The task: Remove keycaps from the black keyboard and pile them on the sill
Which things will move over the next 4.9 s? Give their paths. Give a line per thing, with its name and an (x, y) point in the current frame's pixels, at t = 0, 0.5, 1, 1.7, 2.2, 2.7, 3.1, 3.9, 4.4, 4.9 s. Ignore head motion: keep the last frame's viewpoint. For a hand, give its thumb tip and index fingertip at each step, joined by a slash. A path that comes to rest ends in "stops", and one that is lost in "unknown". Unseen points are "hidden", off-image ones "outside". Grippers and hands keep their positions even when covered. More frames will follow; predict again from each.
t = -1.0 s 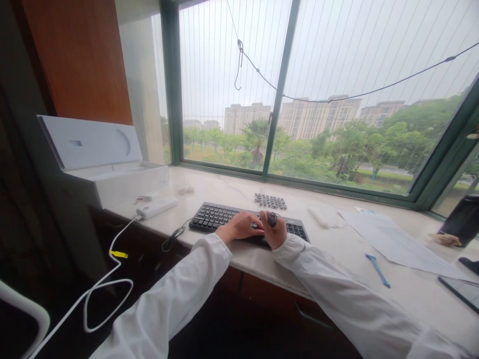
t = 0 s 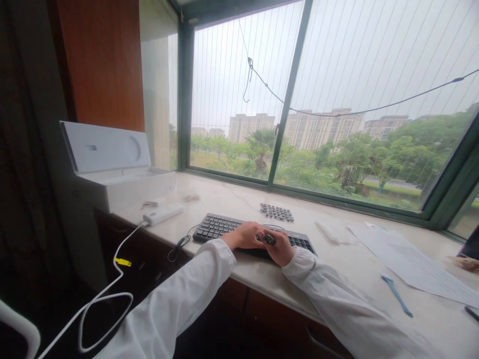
dark gray prying tool: (269, 239) (268, 249) (270, 246) (286, 223) (279, 226) (280, 235) (276, 234) (289, 214) (298, 220) (301, 224)
right hand: (260, 234)/(260, 241) (260, 243)/(265, 251) (261, 239)/(265, 247) (275, 217)/(277, 232) (272, 227)/(281, 234) (276, 248)/(278, 243) (273, 249)/(272, 242) (281, 216)/(282, 224) (288, 212)/(288, 225) (289, 214)/(289, 226)

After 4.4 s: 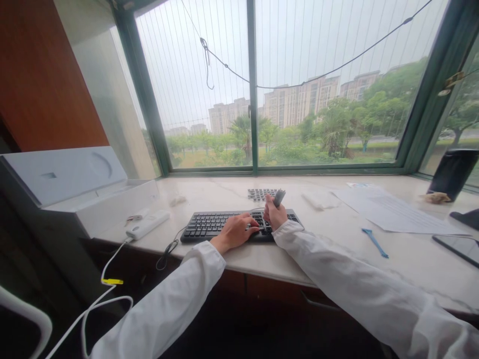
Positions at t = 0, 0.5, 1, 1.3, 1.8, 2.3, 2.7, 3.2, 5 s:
dark gray prying tool: (278, 198) (282, 202) (282, 201) (284, 204) (276, 201) (283, 199) (276, 197) (256, 210) (252, 212)
right hand: (267, 193)/(271, 205) (269, 195)/(272, 206) (271, 193)/(272, 207) (272, 195)/(275, 209) (264, 195)/(268, 208) (272, 195)/(274, 204) (264, 195)/(270, 207) (246, 208)/(254, 219) (244, 214)/(249, 218)

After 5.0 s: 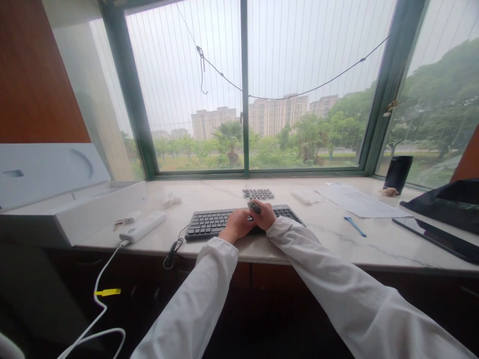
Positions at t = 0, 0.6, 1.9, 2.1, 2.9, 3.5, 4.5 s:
dark gray prying tool: (255, 207) (267, 200) (265, 212) (264, 212) (265, 208) (265, 205) (270, 199)
black keycap: hidden hidden hidden (257, 220) (255, 215) (254, 207) (245, 196)
left hand: (257, 221)/(253, 220) (263, 222)/(260, 221) (257, 222)/(256, 221) (258, 222)/(256, 221) (256, 217)/(255, 215) (254, 206)/(254, 211) (243, 199)/(242, 197)
right hand: (247, 210)/(252, 213) (261, 199)/(267, 205) (261, 221)/(263, 217) (261, 221)/(262, 217) unknown

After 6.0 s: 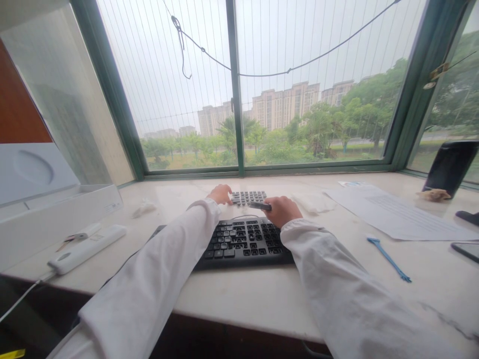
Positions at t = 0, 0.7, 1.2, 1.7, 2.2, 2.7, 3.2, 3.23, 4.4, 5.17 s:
dark gray prying tool: (261, 206) (261, 207) (261, 206) (261, 205) (261, 205) (262, 206) (268, 198) (269, 198) (270, 198) (278, 191)
black keyboard: (223, 244) (223, 244) (223, 244) (223, 244) (223, 244) (223, 244) (223, 244) (223, 244) (222, 243) (235, 237)
left hand: (232, 206)/(232, 195) (232, 206)/(231, 195) (230, 205)/(229, 197) (228, 204)/(229, 202) (229, 203)/(230, 202) (227, 201)/(228, 200) (234, 212)/(229, 212) (234, 217)/(228, 216) (211, 271)/(229, 217) (237, 227)/(244, 211)
right hand: (266, 207)/(268, 213) (266, 208)/(267, 213) (266, 207)/(267, 213) (266, 207)/(268, 213) (266, 207)/(267, 213) (266, 207)/(268, 212) (270, 203)/(267, 206) (271, 202)/(268, 205) (270, 196)/(271, 202) (276, 190)/(277, 197)

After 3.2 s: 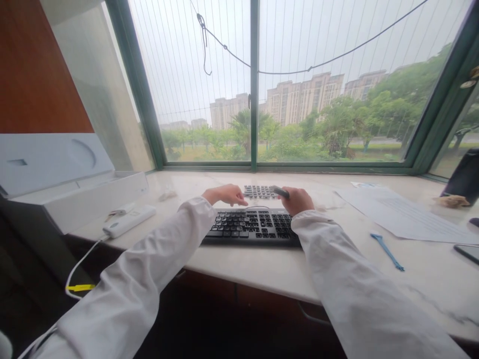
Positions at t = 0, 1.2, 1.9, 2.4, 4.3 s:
dark gray prying tool: (281, 192) (282, 192) (290, 186) (304, 180) hidden
left hand: (248, 206)/(242, 205) (228, 247)/(244, 205) (251, 214)/(257, 202) (253, 201)/(255, 204) (256, 209)/(256, 208)
right hand: (282, 196)/(279, 198) (282, 190)/(282, 196) (288, 185)/(288, 192) (292, 176)/(294, 189) unknown

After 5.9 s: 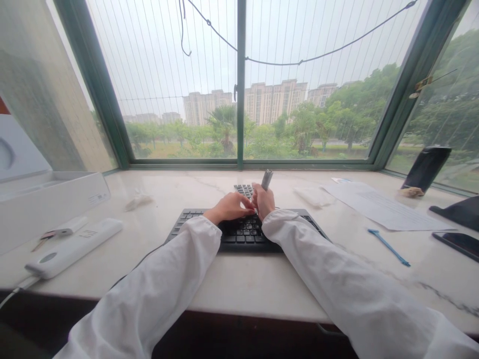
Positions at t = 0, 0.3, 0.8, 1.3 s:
dark gray prying tool: (266, 181) (264, 182) (265, 180) (253, 189)
black keycap: hidden hidden (252, 212) (241, 193)
left hand: (253, 212)/(253, 211) (254, 213)/(253, 211) (254, 209)/(252, 209) (244, 194)/(245, 194)
right hand: (253, 183)/(259, 193) (252, 185)/(255, 196) (254, 179)/(256, 195) (245, 192)/(254, 199)

